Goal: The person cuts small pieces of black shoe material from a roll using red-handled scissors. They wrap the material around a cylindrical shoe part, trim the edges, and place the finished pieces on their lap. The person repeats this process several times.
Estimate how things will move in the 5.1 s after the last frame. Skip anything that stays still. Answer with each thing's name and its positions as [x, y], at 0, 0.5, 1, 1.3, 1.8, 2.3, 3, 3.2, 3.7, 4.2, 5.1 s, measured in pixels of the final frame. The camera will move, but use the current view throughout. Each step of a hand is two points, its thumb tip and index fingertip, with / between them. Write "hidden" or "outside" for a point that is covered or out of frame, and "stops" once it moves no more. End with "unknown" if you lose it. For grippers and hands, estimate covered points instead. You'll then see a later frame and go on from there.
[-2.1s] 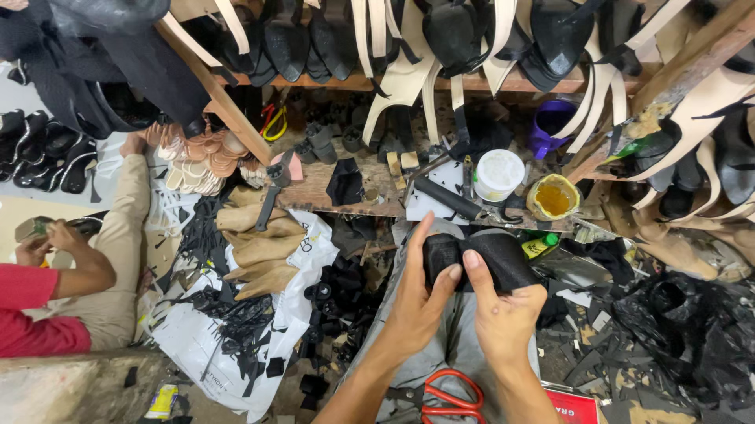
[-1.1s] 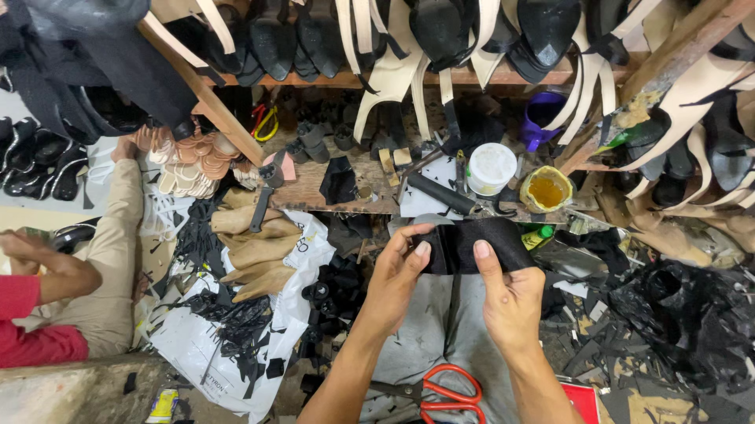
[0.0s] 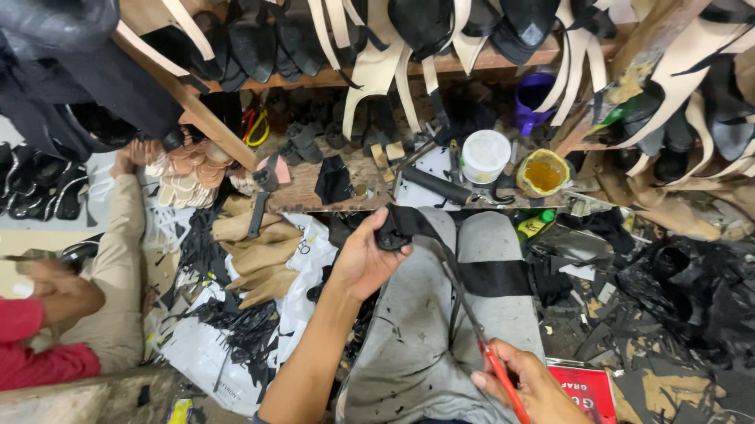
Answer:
red-handled scissors: [481, 342] [525, 367] [499, 351] [491, 350] [490, 353] [502, 361] [453, 401] stops
black cylindrical shoe heel: [396, 231] [417, 286] [418, 304] [419, 305] [419, 310] [391, 284] [449, 279] [448, 281] [444, 303] [419, 334] [425, 262]
strip of black shoe material: [490, 278] [481, 275] [475, 274] [476, 274] [472, 272] [477, 277] stops
left hand: [381, 206]/[397, 207] [414, 286]/[431, 252] [423, 330]/[430, 250] [420, 334]/[426, 246] [419, 340]/[417, 230] [399, 307]/[383, 221] [445, 302]/[449, 253] [439, 288]/[446, 261] [413, 262]/[436, 254] [368, 259]/[383, 253] [418, 275]/[407, 232]
right hand: [474, 382]/[491, 381] [524, 408]/[526, 360] [498, 399]/[505, 332] [489, 398]/[503, 349] [488, 396]/[510, 364] [490, 385]/[503, 365] [452, 296]/[450, 241] [455, 282]/[444, 258] [488, 259]/[450, 231] [399, 353]/[398, 285] [430, 278]/[425, 236]

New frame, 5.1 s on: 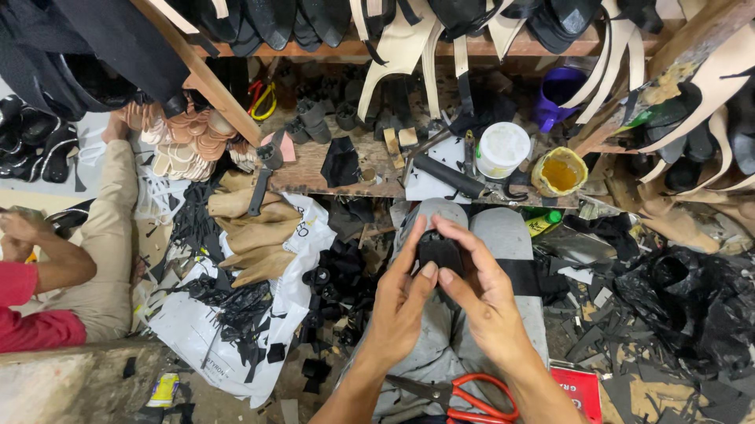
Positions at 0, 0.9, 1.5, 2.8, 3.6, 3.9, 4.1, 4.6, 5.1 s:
red-handled scissors: [454, 396] [506, 356] [513, 262] [466, 294] [465, 295] [471, 300] [488, 285] [533, 259] [512, 269]
black cylindrical shoe heel: [439, 254] [407, 249] [407, 247] [398, 247] [399, 254] [399, 250] [395, 251] [443, 270] [446, 274]
left hand: [431, 268]/[421, 222] [417, 277]/[400, 224] [408, 270]/[398, 220] [417, 270]/[391, 221] [421, 269]/[394, 244] [419, 267]/[386, 242] [418, 272]/[370, 229] [442, 310]/[429, 253] [430, 278]/[433, 244]
right hand: [444, 271]/[441, 228] [490, 378]/[497, 363] [476, 289]/[495, 286] [450, 333]/[483, 298] [440, 330]/[477, 294] [462, 322]/[477, 307] [471, 302]/[487, 307] [468, 289]/[490, 267] [471, 288]/[490, 282]

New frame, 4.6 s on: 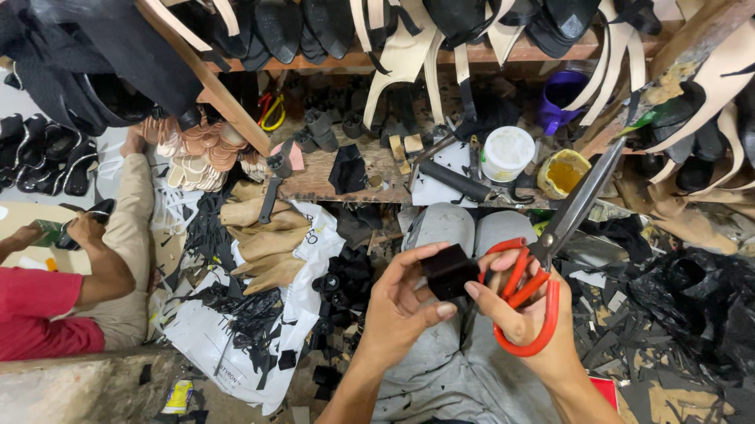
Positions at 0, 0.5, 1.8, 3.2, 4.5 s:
red-handled scissors: [537, 259] [516, 269] [472, 286] [475, 299] [446, 387]
black cylindrical shoe heel: [449, 272] [453, 276] [408, 245] [396, 251] [397, 247]
left hand: [448, 312]/[435, 255] [436, 280]/[439, 247] [384, 257]/[393, 225] [420, 271]/[380, 244] [367, 261]/[389, 223]
right hand: [475, 291]/[496, 269] [478, 291]/[496, 283] [454, 320]/[482, 270] [460, 324]/[484, 296] [457, 345]/[451, 323]

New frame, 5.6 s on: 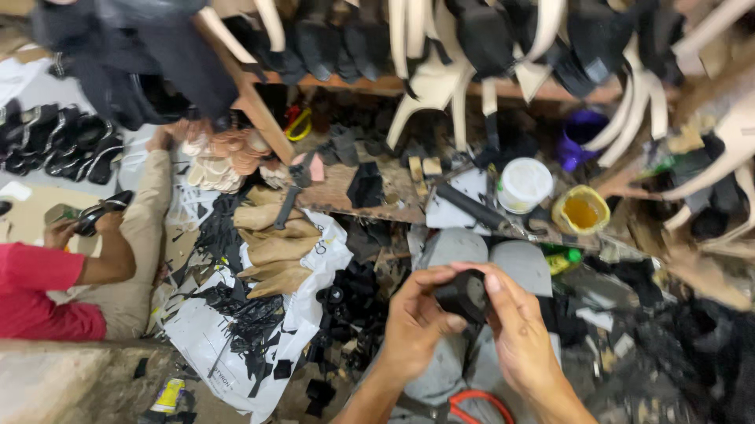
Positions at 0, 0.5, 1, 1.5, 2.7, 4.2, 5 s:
black cylindrical shoe heel: [464, 294] [477, 297] [458, 281] [451, 279] [465, 287] [465, 272] [468, 279]
left hand: [463, 323]/[450, 277] [482, 315]/[472, 269] [456, 294]/[448, 254] [460, 292]/[440, 256] [478, 315]/[456, 265] [454, 275]/[456, 245] [451, 287]/[457, 254]
right hand: [495, 279]/[461, 270] [495, 278]/[469, 254] [482, 270]/[452, 241] [476, 275]/[452, 247] [487, 273]/[459, 260] [480, 279]/[473, 239] [478, 285]/[468, 248]

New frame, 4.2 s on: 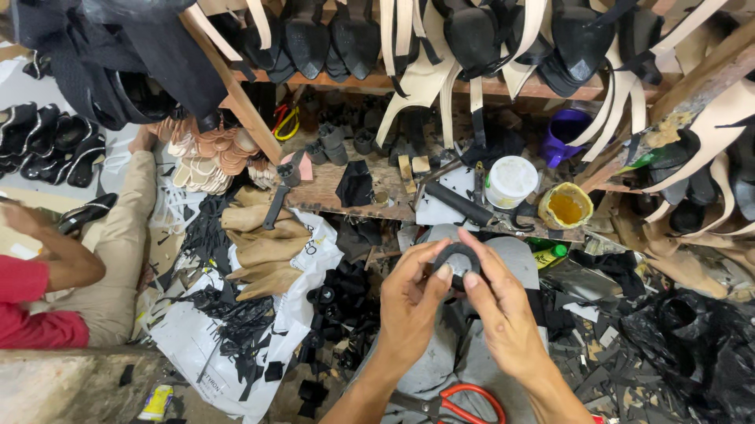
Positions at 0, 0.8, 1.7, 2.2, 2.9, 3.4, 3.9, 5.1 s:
black cylindrical shoe heel: [457, 266] [460, 273] [458, 277] [455, 293] [439, 281] [450, 294] [446, 287] [447, 266]
left hand: [446, 269]/[448, 240] [444, 281]/[449, 249] [438, 277]/[445, 237] [436, 269]/[448, 268] [430, 266]/[433, 261] [438, 274]/[442, 276] [430, 272]/[442, 268] [444, 282]/[432, 258]
right hand: [471, 273]/[464, 235] [469, 279]/[459, 243] [449, 306]/[453, 244] [448, 325]/[446, 260] [476, 286]/[444, 246] [453, 273]/[427, 272] [465, 268]/[430, 269] [458, 293]/[470, 250]

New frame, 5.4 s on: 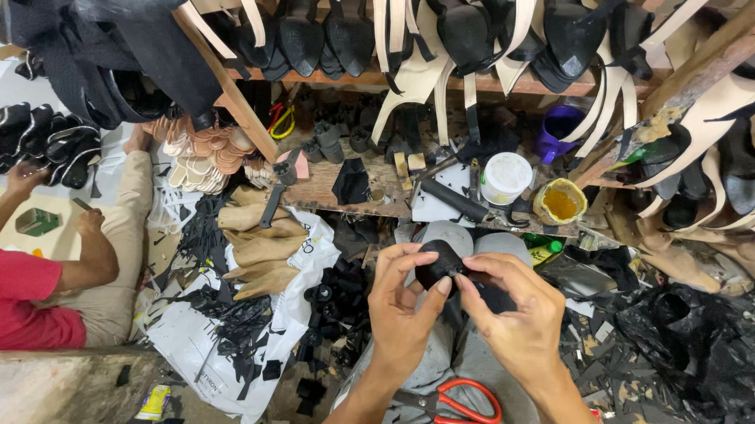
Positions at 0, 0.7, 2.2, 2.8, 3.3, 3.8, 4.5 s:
black cylindrical shoe heel: [439, 265] [443, 268] [450, 277] [451, 267] stops
left hand: [447, 285]/[435, 259] [441, 280]/[434, 256] [448, 284]/[446, 259] [440, 277]/[435, 252] [459, 284]/[441, 237] [450, 276]/[435, 245] [429, 258]/[443, 239]
right hand: [463, 281]/[472, 259] [477, 273]/[479, 268] [470, 269]/[443, 252] [470, 278]/[453, 243] [485, 267]/[461, 232] [470, 268]/[451, 238] [475, 256]/[449, 236]

